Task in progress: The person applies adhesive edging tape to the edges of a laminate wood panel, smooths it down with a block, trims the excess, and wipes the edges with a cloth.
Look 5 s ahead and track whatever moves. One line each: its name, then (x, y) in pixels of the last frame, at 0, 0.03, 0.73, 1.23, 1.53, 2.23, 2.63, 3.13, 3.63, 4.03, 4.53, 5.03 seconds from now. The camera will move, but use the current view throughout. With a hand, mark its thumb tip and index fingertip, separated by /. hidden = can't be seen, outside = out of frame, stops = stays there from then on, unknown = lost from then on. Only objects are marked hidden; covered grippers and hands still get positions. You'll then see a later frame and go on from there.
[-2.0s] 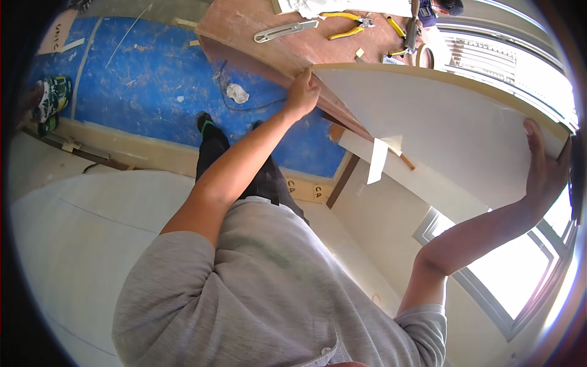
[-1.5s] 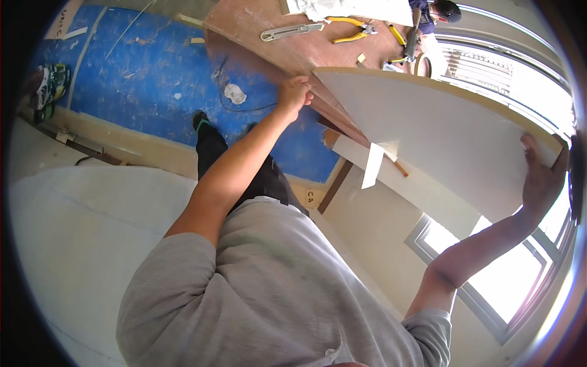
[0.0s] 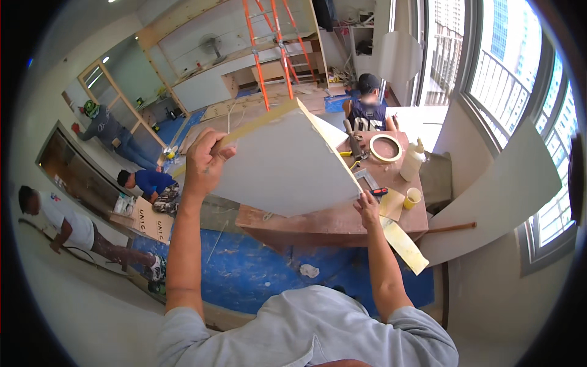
grey laminate wood panel: (284, 165) (285, 166) (314, 172) (318, 168) (317, 165) (315, 163) (310, 162) (283, 166) (265, 168) (249, 165) (238, 169) (244, 166)
left hand: (237, 148)/(227, 138) (239, 147)/(228, 137) (287, 138)/(275, 122) (280, 150)/(268, 137) (277, 143)/(265, 131) (281, 139)/(269, 127) (284, 134)/(271, 120) (291, 134)/(283, 119) (246, 142)/(240, 120) (208, 146)/(202, 120) (221, 145)/(217, 130) (226, 138)/(220, 128)
right hand: (363, 193)/(364, 189) (360, 195)/(361, 191) (351, 116)/(353, 111) (363, 123)/(347, 122) (347, 137)/(352, 112) (341, 135)/(353, 117) (341, 120)/(350, 112) (314, 125)/(315, 106) (313, 126)/(310, 110) (282, 127)/(280, 111) (224, 138)/(219, 133) (231, 129)/(231, 124)

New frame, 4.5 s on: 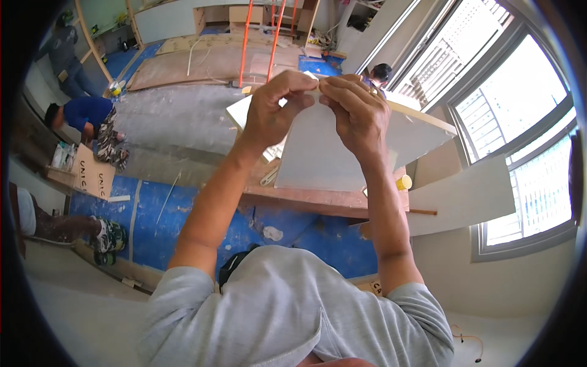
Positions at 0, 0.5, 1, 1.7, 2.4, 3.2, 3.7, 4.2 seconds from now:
grey laminate wood panel: (344, 145) (345, 141) (327, 134) (333, 129) (392, 133) (417, 139) (416, 134) (414, 131)
left hand: (310, 102)/(315, 81) (312, 93)/(307, 77) (311, 80)/(313, 72) (313, 92)/(312, 78) (310, 61)/(309, 56) (426, 105)/(425, 95) (420, 97)/(423, 87) (421, 96)/(422, 86)
right hand: (323, 96)/(324, 87) (329, 86)/(330, 79) (330, 86)/(332, 78) (391, 97)/(387, 93) (434, 113)/(435, 110) (429, 114)/(431, 98) (427, 100)/(433, 102) (431, 106)/(424, 96)

